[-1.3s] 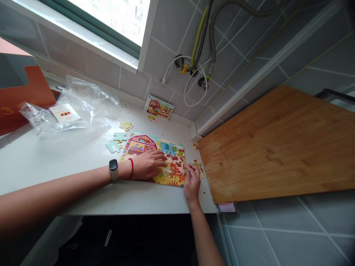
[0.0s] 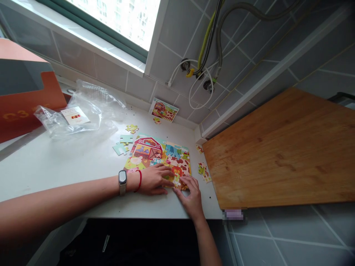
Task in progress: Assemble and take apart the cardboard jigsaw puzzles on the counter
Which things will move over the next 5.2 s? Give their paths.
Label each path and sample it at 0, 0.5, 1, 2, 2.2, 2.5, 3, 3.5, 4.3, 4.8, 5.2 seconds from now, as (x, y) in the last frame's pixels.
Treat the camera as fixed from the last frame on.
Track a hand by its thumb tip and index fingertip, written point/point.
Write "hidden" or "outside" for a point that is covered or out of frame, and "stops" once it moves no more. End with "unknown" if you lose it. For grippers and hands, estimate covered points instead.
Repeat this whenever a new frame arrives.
yellow-green edge puzzle piece with cow legs: (177, 181) (181, 180) (182, 181) (177, 180) (186, 178) (192, 182) (187, 183) (183, 184) (176, 184) stops
left hand: (166, 193)/(174, 189) (167, 189)/(178, 184) (167, 190)/(180, 187) (167, 181)/(168, 184) (168, 184)/(168, 186) (169, 184)/(167, 187) (169, 184)/(167, 187) (169, 184)/(168, 186) (167, 188)/(172, 189) stops
right hand: (176, 188)/(178, 178) (182, 187)/(185, 178) (183, 187)/(187, 176) (179, 185)/(179, 184) (190, 183)/(188, 181) (199, 181)/(197, 176) (193, 180)/(191, 178) (191, 180)/(190, 178) (182, 186)/(178, 181) (197, 177)/(194, 174) (199, 154)/(200, 152)

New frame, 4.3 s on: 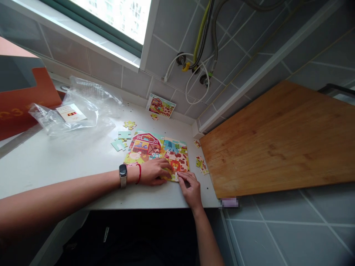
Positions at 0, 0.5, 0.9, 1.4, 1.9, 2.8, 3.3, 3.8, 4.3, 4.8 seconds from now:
small red and yellow puzzle piece: (197, 143) (197, 143) (197, 143) (197, 143) (197, 145) (202, 162) (196, 167) (192, 166) (189, 166) (188, 167)
yellow puzzle piece: (130, 125) (130, 125) (130, 125) (130, 125) (130, 125) (130, 126) (136, 126) (167, 140) (171, 144) (176, 146)
light blue puzzle piece: (124, 135) (124, 135) (124, 135) (124, 135) (124, 135) (128, 135) (130, 135) (147, 143) stops
left hand: (166, 180)/(171, 180) (166, 179)/(170, 180) (165, 179)/(169, 180) (166, 181)/(171, 180) (168, 178)/(174, 179) (135, 128)/(133, 126) (146, 126)/(139, 118) (174, 141)/(171, 134) (176, 147)/(174, 142) (175, 147)/(174, 144)
right hand: (181, 178)/(177, 173) (195, 169)/(192, 166) (197, 147)/(198, 146) (193, 142)/(195, 141) (197, 145)/(195, 145) (205, 161)/(199, 159) (200, 166)/(194, 165) (195, 165)/(190, 165) (193, 166)/(189, 165) (192, 166)/(187, 165)

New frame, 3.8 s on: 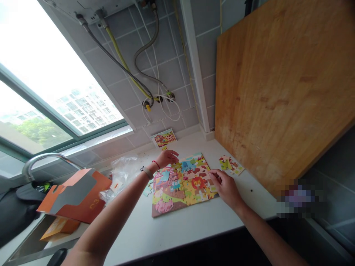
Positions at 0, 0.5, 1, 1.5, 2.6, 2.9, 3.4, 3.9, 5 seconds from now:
small red and yellow puzzle piece: (210, 176) (207, 177) (208, 178) (207, 179) (207, 181) (210, 184) (212, 184) (214, 168) (217, 167)
yellow puzzle piece: (176, 164) (184, 164) (190, 163) (189, 162) hidden hidden hidden hidden hidden
left hand: (180, 162)/(177, 157) (189, 165)/(187, 160) (189, 165)/(189, 162) (184, 163)/(188, 159) (186, 171)/(195, 150) (185, 171)/(186, 153) (186, 187)/(190, 183) (197, 203)/(200, 193) (199, 206)/(198, 198)
right hand: (210, 174)/(208, 175) (209, 175)/(207, 176) (209, 176)/(206, 177) (208, 177)/(205, 178) (206, 177)/(206, 178) (208, 176)/(209, 176) (210, 173)/(212, 169) (216, 170)/(221, 164) (232, 165)/(220, 158)

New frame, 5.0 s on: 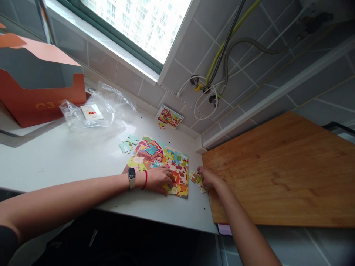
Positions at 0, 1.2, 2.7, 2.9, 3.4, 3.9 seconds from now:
pink cow-spotted puzzle piece: (200, 174) (207, 171) (185, 170) (184, 170) (181, 155) (183, 163)
left hand: (168, 196)/(171, 190) (167, 195)/(171, 190) (182, 167)/(187, 165) (183, 167)/(183, 165) (182, 155)/(175, 152) (183, 161)/(175, 159)
right hand: (202, 183)/(198, 172) (206, 168)/(206, 168) (191, 164)/(187, 163) (192, 165)/(187, 163) (193, 165)/(187, 165) (188, 166)/(186, 163)

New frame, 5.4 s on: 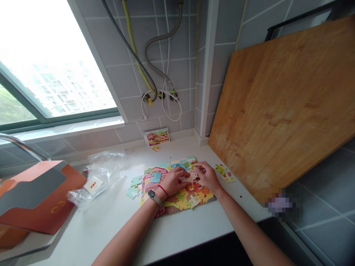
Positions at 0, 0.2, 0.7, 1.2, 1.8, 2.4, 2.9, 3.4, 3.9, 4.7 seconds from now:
left hand: (190, 183)/(190, 177) (190, 185)/(190, 179) (192, 191)/(191, 188) (191, 192)/(189, 189) (190, 192)/(191, 189) (191, 195)/(191, 184) (191, 194)/(194, 185) (187, 184)/(191, 180) (194, 203)/(191, 189) (196, 221)/(190, 201)

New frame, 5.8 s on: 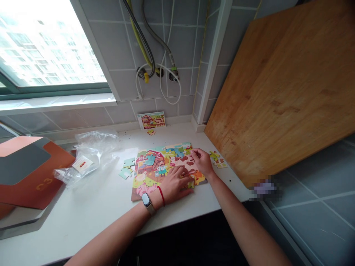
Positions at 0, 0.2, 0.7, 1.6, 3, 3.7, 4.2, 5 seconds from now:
yellow-green edge puzzle piece with cow legs: (190, 185) (188, 183) (190, 182) (185, 182) (179, 183) stops
left hand: (193, 191)/(194, 181) (194, 192)/(194, 181) (193, 197)/(192, 175) (189, 191)/(187, 176) (173, 168)/(172, 158) (167, 167)/(166, 158) (133, 166)/(137, 163) (151, 137)/(149, 134)
right hand: (190, 151)/(189, 153) (192, 150)/(191, 152) (190, 150)/(190, 152) (190, 150)/(189, 153) (190, 150)/(190, 152) (195, 148)/(196, 150) stops

